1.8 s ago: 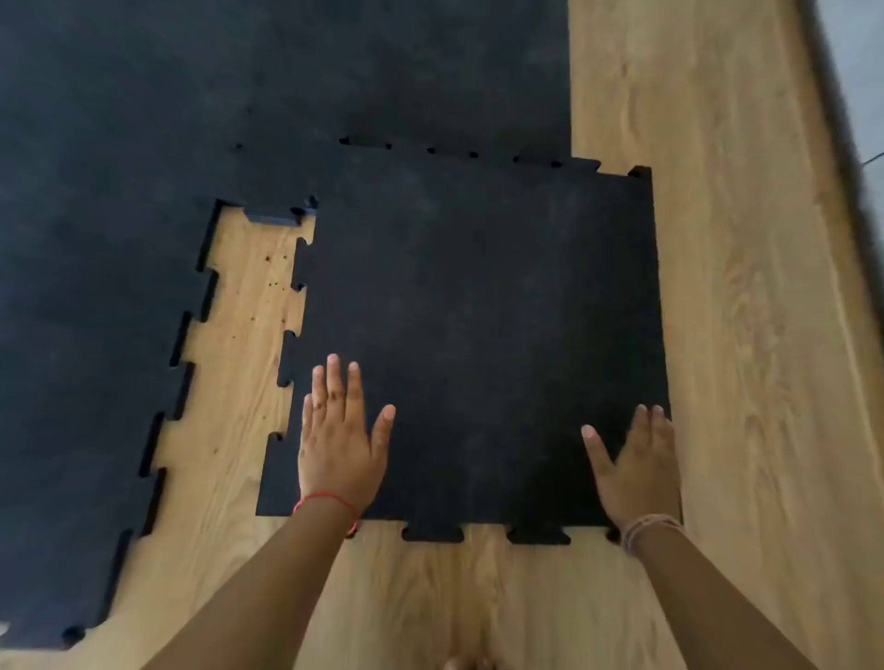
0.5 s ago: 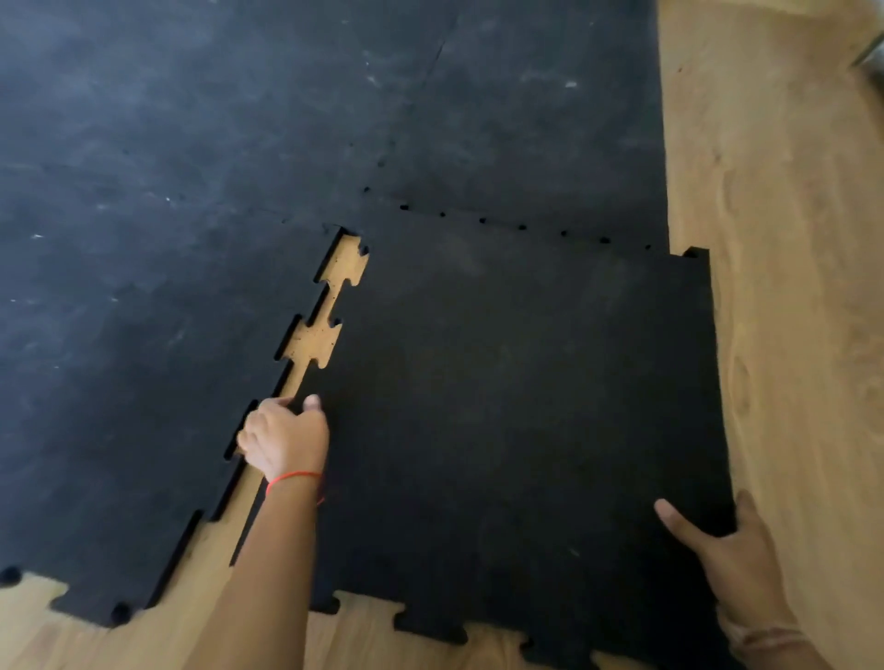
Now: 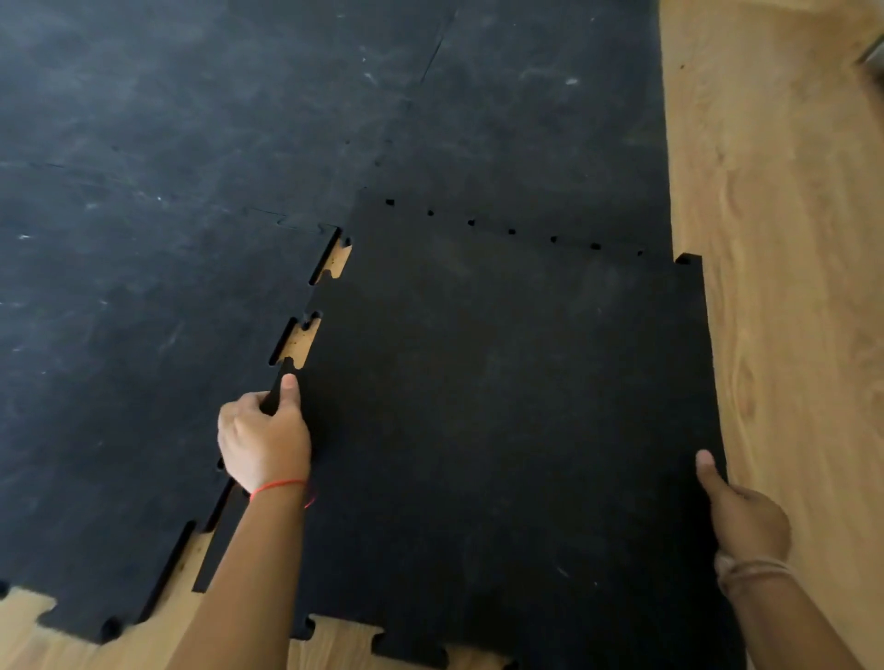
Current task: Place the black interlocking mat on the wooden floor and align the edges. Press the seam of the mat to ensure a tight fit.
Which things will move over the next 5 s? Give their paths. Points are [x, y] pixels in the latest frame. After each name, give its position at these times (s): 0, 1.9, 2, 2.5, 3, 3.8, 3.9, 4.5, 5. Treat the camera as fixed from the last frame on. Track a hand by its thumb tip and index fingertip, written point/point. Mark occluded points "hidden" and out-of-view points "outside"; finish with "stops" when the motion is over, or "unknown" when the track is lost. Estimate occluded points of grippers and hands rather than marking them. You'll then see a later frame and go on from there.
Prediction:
black interlocking mat tile: [490, 428] [448, 463] [449, 460] [430, 451] [388, 441] stops
right hand: [700, 454]/[709, 496] [628, 362]/[674, 355] [612, 364]/[653, 360] [515, 334]/[561, 291] [191, 466]/[216, 374] [259, 593]/[228, 518] [256, 556]/[245, 467] [246, 545]/[222, 451] [289, 462]/[309, 382]

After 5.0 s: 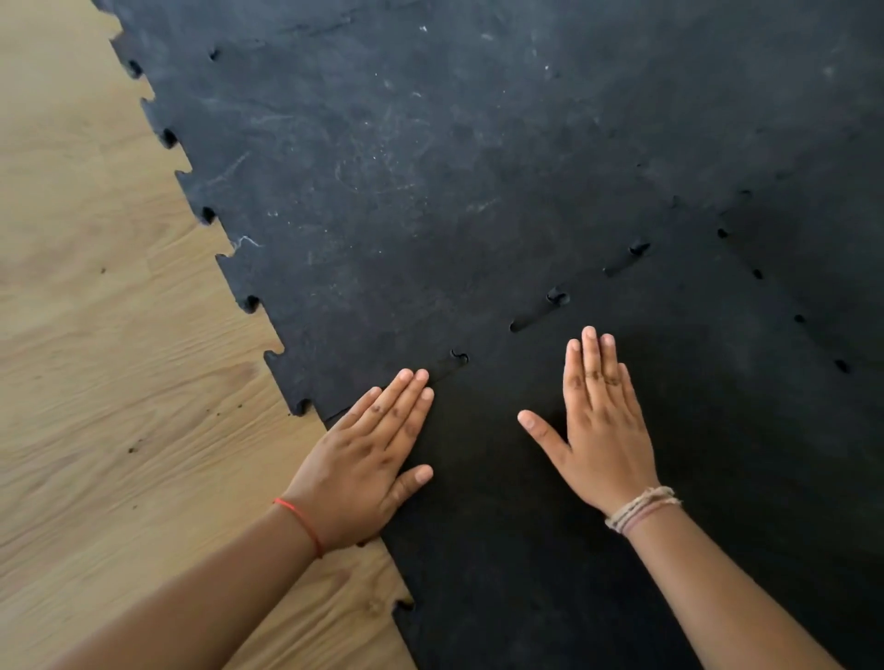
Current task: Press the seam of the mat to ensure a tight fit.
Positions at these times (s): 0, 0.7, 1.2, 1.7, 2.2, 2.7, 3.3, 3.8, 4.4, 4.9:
left hand: [434, 451]/[421, 386] [499, 402]/[482, 342] [526, 394]/[501, 343] [529, 373]/[502, 356] [490, 424]/[463, 370] [506, 399]/[483, 352] [545, 353]/[518, 318] [592, 329]/[559, 297] [601, 326]/[565, 300] [657, 299]/[620, 269]
right hand: [519, 403]/[575, 344] [523, 397]/[571, 349] [566, 382]/[605, 293] [550, 393]/[565, 297] [573, 372]/[626, 323] [533, 383]/[530, 334] [564, 351]/[603, 280] [644, 312]/[663, 266] [644, 294]/[680, 248] [644, 301]/[699, 256]

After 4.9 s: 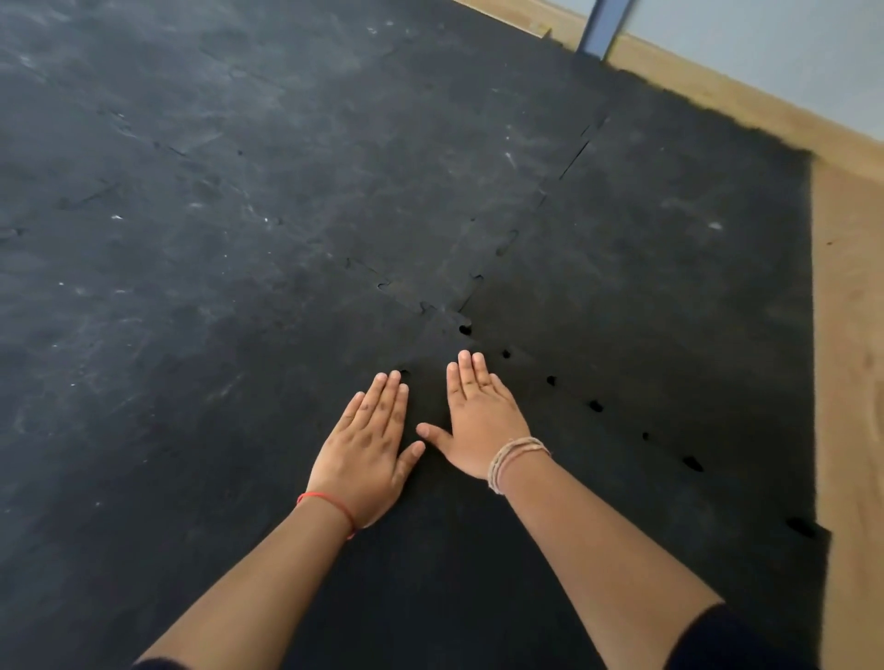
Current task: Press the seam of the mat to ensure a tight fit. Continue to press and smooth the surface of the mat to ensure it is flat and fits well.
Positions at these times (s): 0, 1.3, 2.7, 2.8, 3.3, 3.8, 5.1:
left hand: [421, 424]/[392, 393] [439, 433]/[419, 364] [423, 426]/[397, 401] [429, 429]/[405, 398] [467, 400]/[443, 351] [456, 367]/[452, 330] [449, 364]/[450, 325]
right hand: [421, 420]/[454, 355] [468, 431]/[520, 367] [467, 397]/[504, 345] [452, 407]/[474, 383] [482, 405]/[517, 351] [488, 393]/[527, 358] [469, 422]/[489, 361]

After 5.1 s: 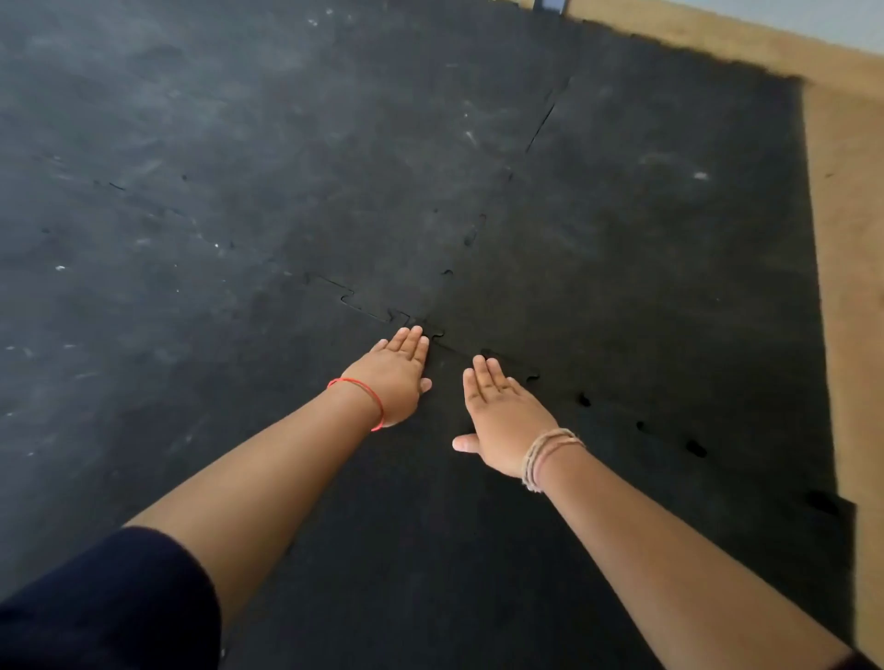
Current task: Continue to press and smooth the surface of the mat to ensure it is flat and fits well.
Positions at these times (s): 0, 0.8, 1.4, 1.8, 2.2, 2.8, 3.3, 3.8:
left hand: [423, 373]/[421, 330] [446, 400]/[433, 356] [552, 447]/[527, 379] [542, 435]/[523, 380] [627, 486]/[602, 405] [683, 509]/[656, 425] [686, 505]/[654, 426] [753, 557]/[727, 473]
right hand: [452, 433]/[466, 363] [464, 472]/[510, 375] [545, 505]/[606, 408] [596, 492]/[641, 419] [648, 509]/[703, 447] [732, 518]/[803, 487] [724, 524]/[787, 480] [752, 552]/[825, 511]

